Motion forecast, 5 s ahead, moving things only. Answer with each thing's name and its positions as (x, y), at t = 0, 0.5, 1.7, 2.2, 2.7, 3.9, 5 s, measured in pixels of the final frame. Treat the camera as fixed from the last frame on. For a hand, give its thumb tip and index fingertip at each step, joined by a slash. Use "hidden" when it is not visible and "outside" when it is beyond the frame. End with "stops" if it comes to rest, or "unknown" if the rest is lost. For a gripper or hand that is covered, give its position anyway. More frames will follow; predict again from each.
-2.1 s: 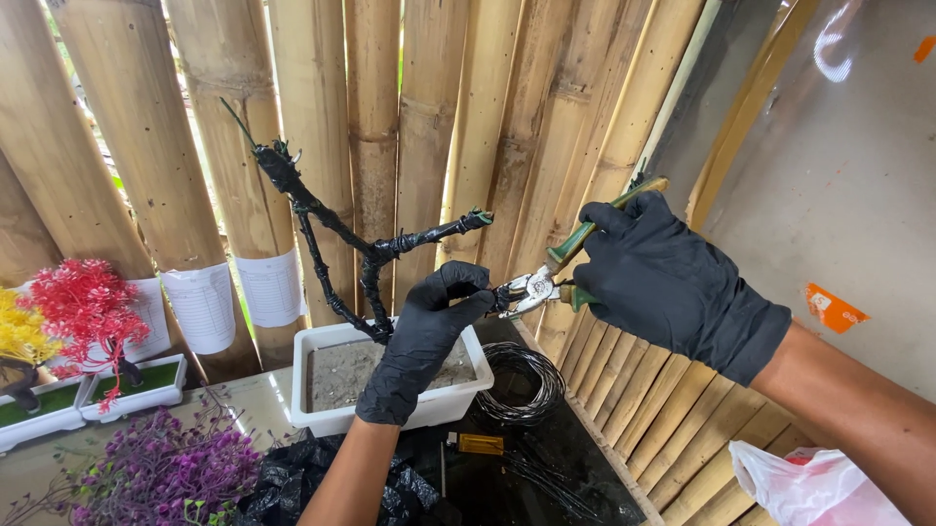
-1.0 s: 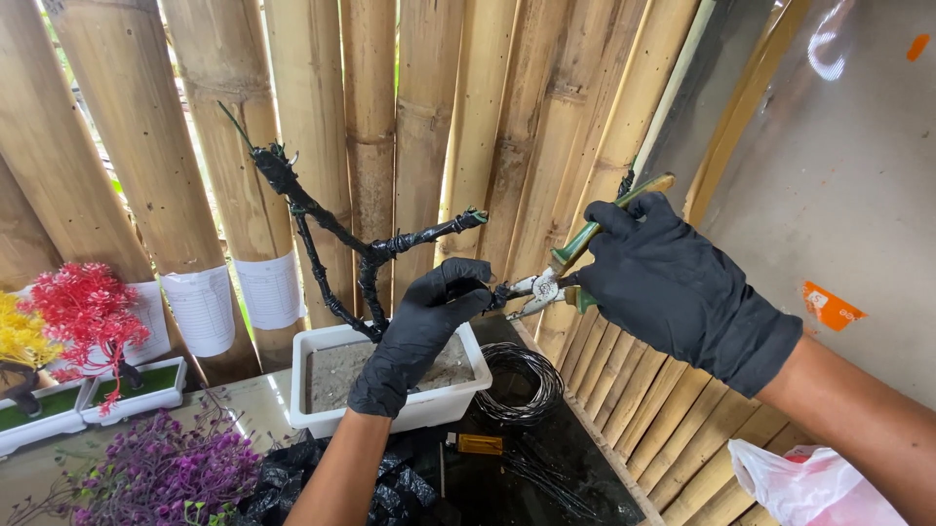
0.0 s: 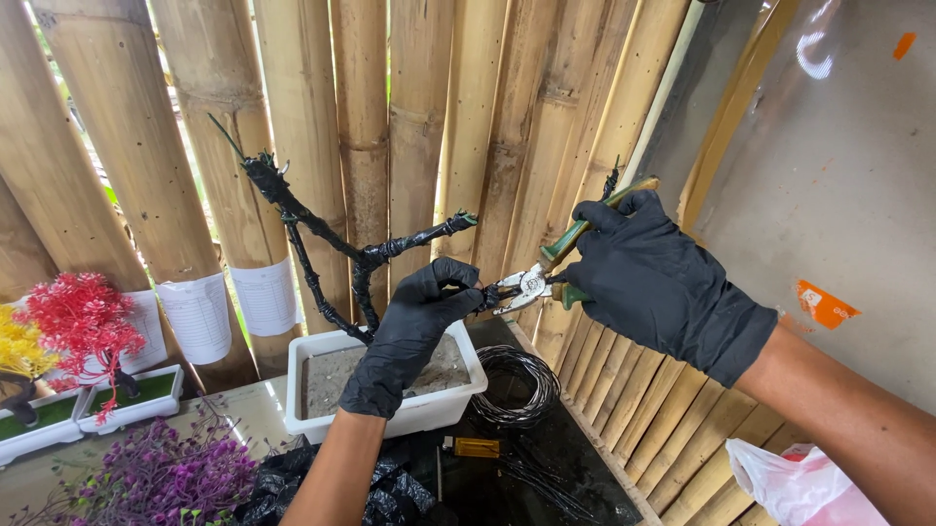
pliers with green and yellow handles: (551, 273) (549, 269) (551, 263) (632, 300) (576, 374) (538, 466) (520, 401)
black wrapped bonsai frame in white pot: (370, 336) (372, 338) (369, 342) (370, 340) (365, 341) (411, 360) (376, 330)
left hand: (482, 295)/(482, 281) (481, 290)/(480, 278) (481, 291)/(480, 281) (474, 292)/(477, 282) (445, 356)/(441, 342) (419, 395)/(422, 396) (456, 324)/(464, 316)
right hand: (584, 319)/(568, 277) (573, 315)/(555, 256) (576, 292)/(571, 261) (643, 337)/(635, 316) (558, 389)/(565, 396) (530, 493)/(513, 479) (507, 433)/(528, 439)

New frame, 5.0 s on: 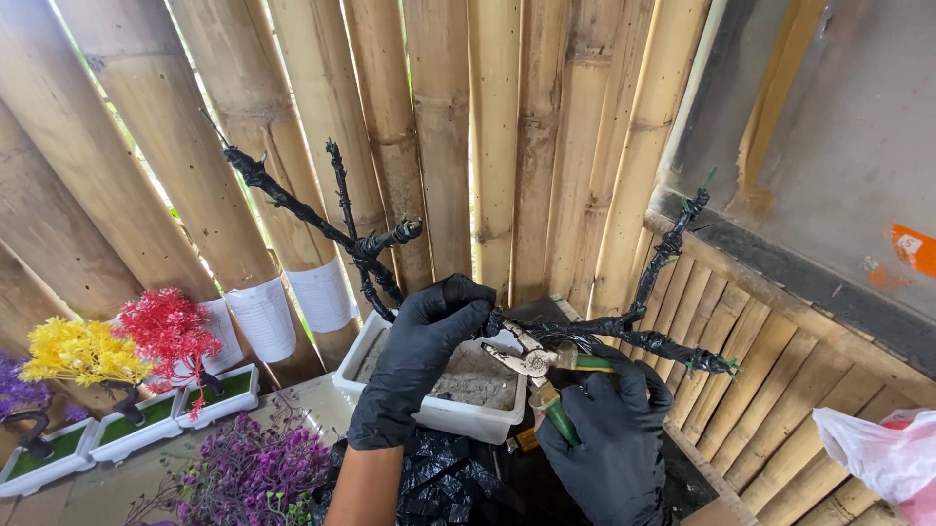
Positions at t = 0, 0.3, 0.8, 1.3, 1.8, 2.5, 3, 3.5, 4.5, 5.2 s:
pliers with green and yellow handles: (557, 377) (556, 373) (555, 369) (561, 371) (559, 371) (561, 369) (551, 385) (558, 371) (569, 370) (512, 420)
right hand: (547, 410)/(569, 414) (548, 402)/(564, 400) (545, 402)/(560, 386) (547, 410)/(564, 387) (545, 405)/(568, 394) (553, 405)/(576, 411) (525, 419)/(557, 403) (549, 406)/(572, 411) (562, 410)/(588, 407) (475, 490)/(509, 444)

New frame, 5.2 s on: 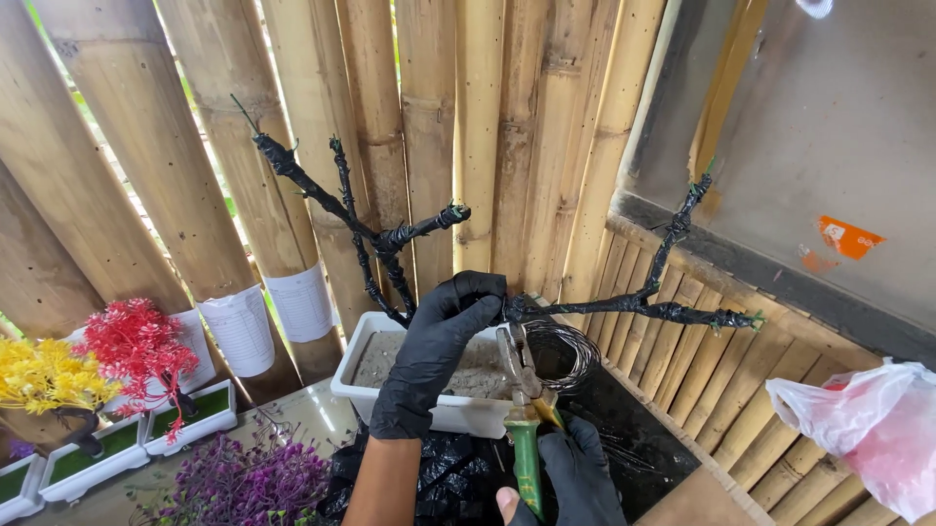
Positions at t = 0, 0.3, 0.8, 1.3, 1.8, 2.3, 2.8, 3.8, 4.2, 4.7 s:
pliers with green and yellow handles: (526, 409) (522, 401) (521, 398) (524, 397) (521, 401) (536, 402) (570, 429) (592, 412) (651, 374) (611, 385)
left hand: (495, 303)/(503, 284) (492, 301)/(501, 282) (497, 299)/(504, 292) (501, 303)/(506, 291) (499, 303)/(504, 289) (497, 300)/(508, 283) (497, 307)/(499, 299) (484, 308)/(483, 308) (496, 312)/(496, 307) (494, 320)/(496, 311)
right hand: (500, 481)/(524, 433) (480, 475)/(513, 432) (485, 469)/(513, 422) (489, 471)/(524, 426) (485, 471)/(521, 430) (511, 468)/(531, 430) (553, 486)/(555, 464) (634, 450)/(617, 416) (669, 400)/(648, 380) (659, 402)/(621, 407)

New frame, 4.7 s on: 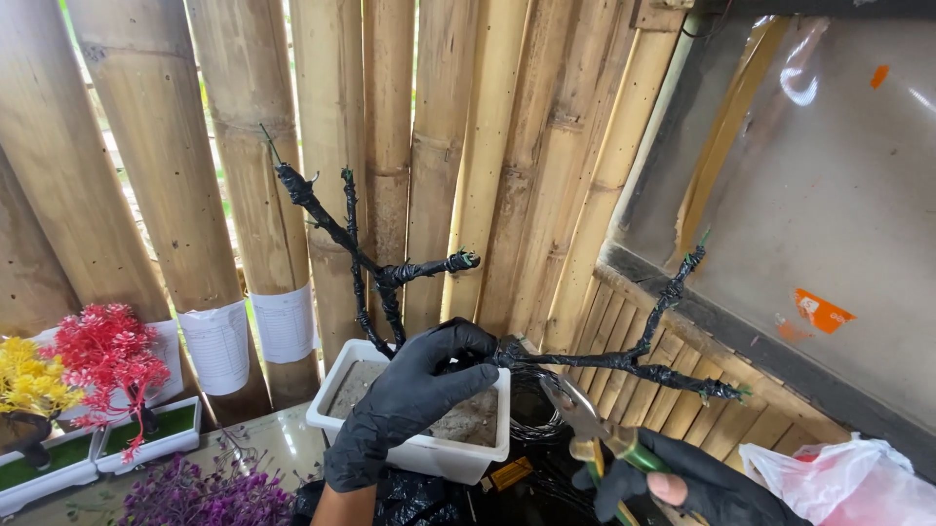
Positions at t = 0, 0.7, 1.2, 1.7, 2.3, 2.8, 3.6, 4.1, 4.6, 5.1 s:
pliers with green and yellow handles: (603, 443) (573, 428) (625, 434) (509, 348) (528, 382) (547, 435) (488, 372) (463, 374) (529, 348) (473, 339)
black wrapped bonsai frame in white pot: (399, 348) (388, 337) (396, 350) (420, 382) (449, 368) (464, 360) (482, 336) (485, 337) (485, 357) (489, 368)
left hand: (496, 368)/(497, 359) (467, 364)/(473, 344) (482, 386)/(478, 348) (429, 429)/(386, 445) (416, 404)/(380, 364) (422, 383)/(416, 379) (404, 339)/(409, 320) (414, 338)/(420, 325) (384, 304)/(399, 287) (450, 279)/(447, 285)
right hand: (651, 467)/(611, 466) (620, 457)/(593, 435) (636, 458)/(640, 453) (508, 371)/(509, 368) (527, 409)/(531, 407) (555, 467)/(544, 447) (489, 406)/(508, 396) (462, 420)/(471, 397) (543, 358)/(511, 374) (483, 367)/(489, 353)

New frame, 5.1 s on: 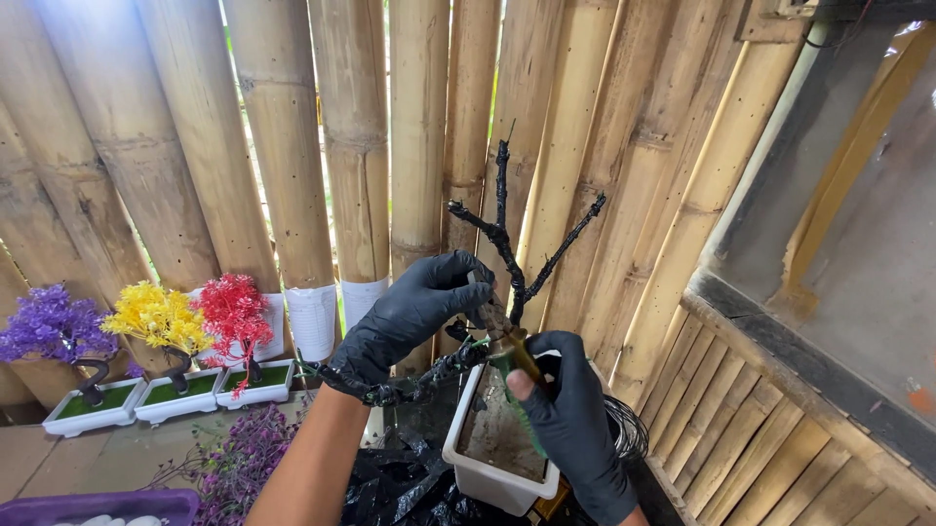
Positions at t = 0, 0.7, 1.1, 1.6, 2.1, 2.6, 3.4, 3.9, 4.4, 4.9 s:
pliers with green and yellow handles: (506, 345) (497, 381) (483, 374) (475, 372) (465, 370) (458, 370) (460, 368) (460, 370) (475, 358) (500, 352)
black wrapped bonsai frame in white pot: (507, 371) (500, 362) (465, 358) (416, 362) (422, 363) (415, 366) (423, 373) (436, 379) (420, 380) (431, 381)
left hand: (490, 286)/(488, 292) (452, 332)/(457, 318) (454, 332)/(455, 327) (441, 335)/(442, 332) (443, 333)/(445, 329) (447, 333)/(448, 321) (450, 333)/(450, 322) (443, 321)/(445, 310) (447, 332)/(446, 323) (450, 334)/(450, 324)
right hand: (508, 372)/(522, 361) (500, 416)/(501, 380) (486, 410)/(493, 380) (473, 408)/(496, 423) (462, 400)/(476, 393) (455, 389)/(471, 405) (460, 390)/(478, 402) (458, 385)/(477, 367) (475, 380)/(506, 403) (503, 355)/(508, 366)

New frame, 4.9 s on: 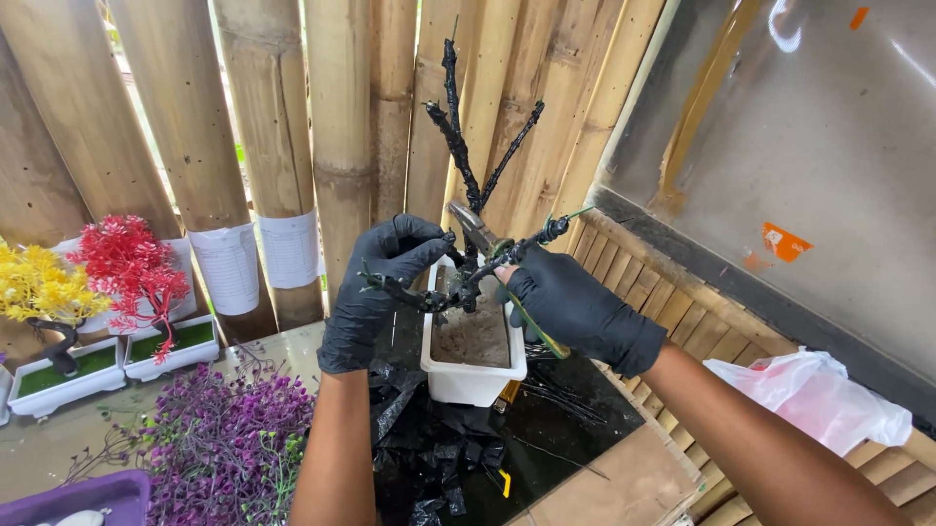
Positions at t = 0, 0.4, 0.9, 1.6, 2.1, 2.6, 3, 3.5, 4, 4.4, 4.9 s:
pliers with green and yellow handles: (499, 254) (640, 242) (619, 279) (550, 302) (558, 292) (602, 259) stops
black wrapped bonsai frame in white pot: (469, 278) (483, 277) (505, 261) (512, 255) (513, 251) (498, 257) stops
left hand: (449, 244)/(444, 236) (438, 237)/(440, 225) (441, 241)/(455, 229) (461, 238)/(472, 232) (464, 232)/(480, 228) (462, 249)/(459, 237) (457, 245)/(459, 229) (446, 237)/(451, 226) (443, 231)/(448, 228) (443, 233)/(448, 228) (432, 232)/(437, 225)
right hand: (500, 258)/(495, 272) (627, 248)/(634, 253) (605, 286)/(610, 298) (546, 319)/(553, 305) (544, 302)/(544, 287) (471, 243)/(461, 227) (468, 237)/(463, 235) (470, 240)/(461, 227) (461, 240)/(456, 224) (461, 239)/(455, 224) (477, 234)/(467, 217)

